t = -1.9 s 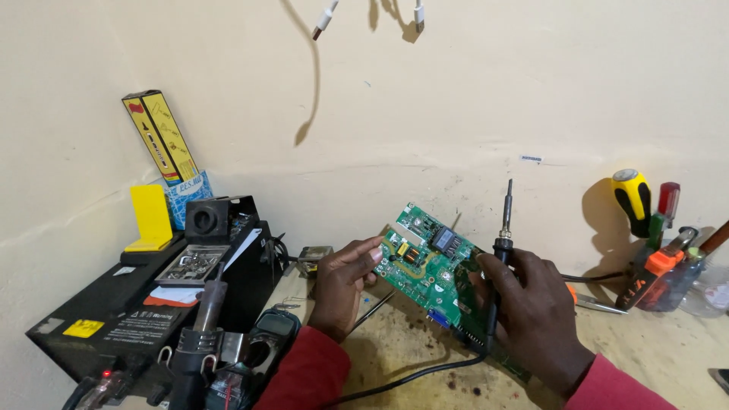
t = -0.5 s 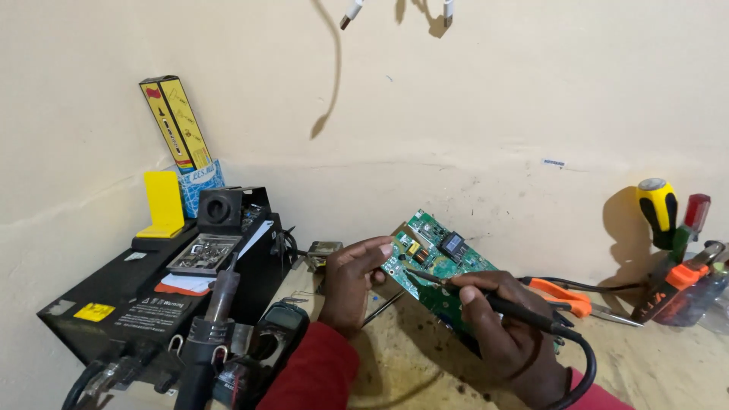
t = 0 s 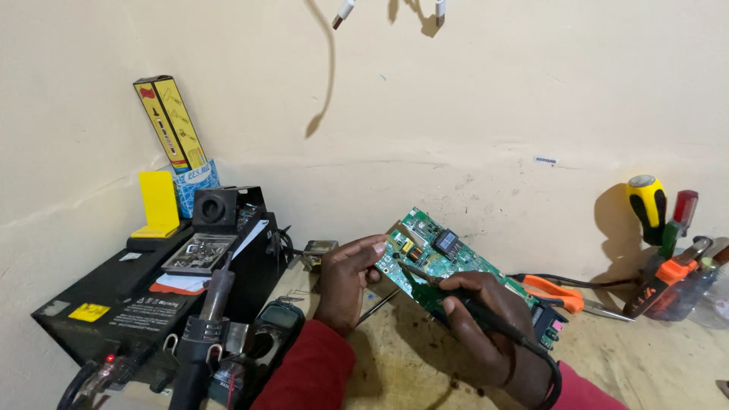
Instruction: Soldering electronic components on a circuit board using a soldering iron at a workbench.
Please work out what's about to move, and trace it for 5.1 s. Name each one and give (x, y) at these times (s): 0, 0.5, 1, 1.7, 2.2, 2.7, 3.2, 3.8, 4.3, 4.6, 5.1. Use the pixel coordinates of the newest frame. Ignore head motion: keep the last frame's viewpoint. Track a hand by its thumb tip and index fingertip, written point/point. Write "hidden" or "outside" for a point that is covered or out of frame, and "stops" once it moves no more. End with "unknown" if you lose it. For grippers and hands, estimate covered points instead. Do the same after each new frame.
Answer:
black soldering iron: (467, 302) (458, 304) (467, 298) (467, 299) (465, 304) (446, 322) (445, 324) (446, 325) (449, 321) (452, 312) (455, 309)
right hand: (454, 300)/(443, 284) (450, 309)/(436, 291) (459, 298)/(443, 284) (457, 299)/(443, 285) (453, 306)/(439, 290) (434, 318)/(419, 313) (433, 325)/(424, 310) (434, 324)/(424, 311) (440, 322)/(424, 306) (444, 318)/(427, 303) (446, 312)/(428, 296)

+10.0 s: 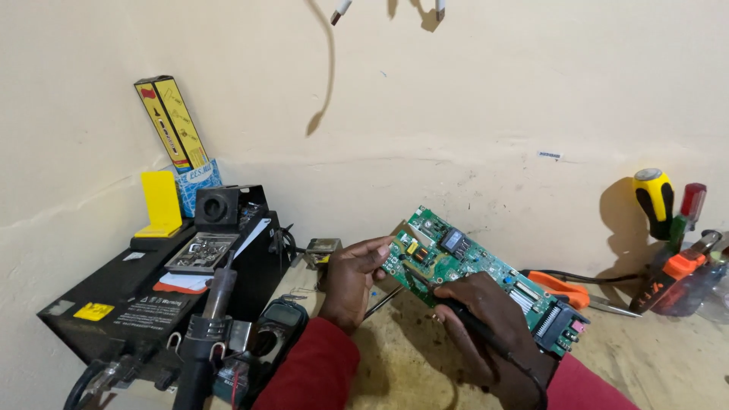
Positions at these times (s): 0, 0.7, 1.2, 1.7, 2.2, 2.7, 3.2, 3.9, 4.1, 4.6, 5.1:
green circuit board: (475, 281) (468, 289) (464, 294) (465, 293) (465, 298) (468, 300) (466, 303) (455, 318) (456, 320) (457, 314) (443, 308)
black soldering iron: (456, 306) (466, 297) (501, 249) (504, 245) (495, 251) (488, 259) (490, 261) (481, 270) (486, 268) (499, 256) (500, 255)
left hand: (386, 248)/(392, 234) (385, 247)/(393, 239) (381, 248)/(393, 238) (390, 253)/(400, 239) (390, 266)/(403, 260) (383, 280)/(404, 262) (391, 252)/(400, 261) (379, 241)/(400, 254) (377, 244)/(397, 251) (378, 244)/(397, 246) (361, 238)/(380, 237)
right hand: (443, 311)/(433, 290) (451, 297)/(443, 277) (487, 286)/(483, 261) (487, 270)/(481, 254) (483, 280)/(475, 261) (480, 290)/(471, 267) (477, 286)/(469, 271) (464, 295)/(460, 279) (470, 292)/(464, 277) (483, 284)/(473, 268) (461, 295)/(472, 263)

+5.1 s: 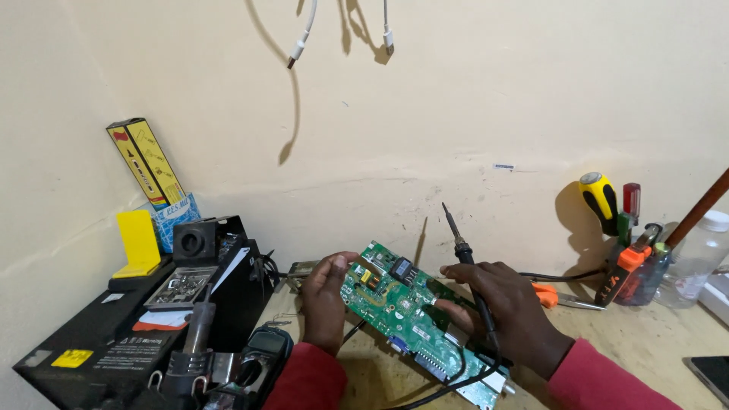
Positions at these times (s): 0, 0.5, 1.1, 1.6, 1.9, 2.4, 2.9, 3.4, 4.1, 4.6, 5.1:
green circuit board: (421, 320) (397, 302) (392, 296) (396, 288) (395, 289) (423, 292) (438, 290) stops
black soldering iron: (468, 264) (451, 272) (460, 275) (482, 268) (479, 260) (479, 260) (452, 305) (439, 332) (420, 336) (415, 328) (412, 324)
left hand: (339, 259)/(357, 256) (318, 260)/(335, 255) (312, 254)/(337, 253) (344, 267)/(359, 256) (342, 257)/(348, 262) (362, 260)/(366, 268) (360, 261)/(371, 256) (367, 268)/(376, 266) (366, 271)/(360, 256) (363, 267)/(370, 257) (362, 267)/(366, 255)
right hand: (436, 306)/(444, 274) (423, 375)/(427, 268) (426, 355)/(439, 291) (458, 318)/(462, 273) (450, 317)/(459, 281) (456, 290)/(457, 276) (442, 333)/(432, 287) (414, 341)/(422, 326) (399, 345)/(401, 331) (396, 339)/(397, 322) (394, 335)/(396, 316)

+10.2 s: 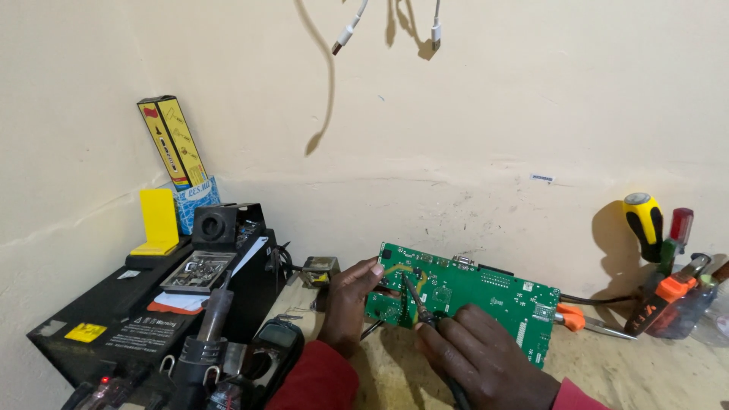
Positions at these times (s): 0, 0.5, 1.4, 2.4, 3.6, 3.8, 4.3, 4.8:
black soldering iron: (434, 335) (433, 335) (434, 332) (443, 335) (448, 333) stops
right hand: (420, 350)/(417, 330) (417, 344)/(416, 327) (415, 345)/(415, 326) (424, 342)/(425, 326) (429, 343)/(432, 321) stops

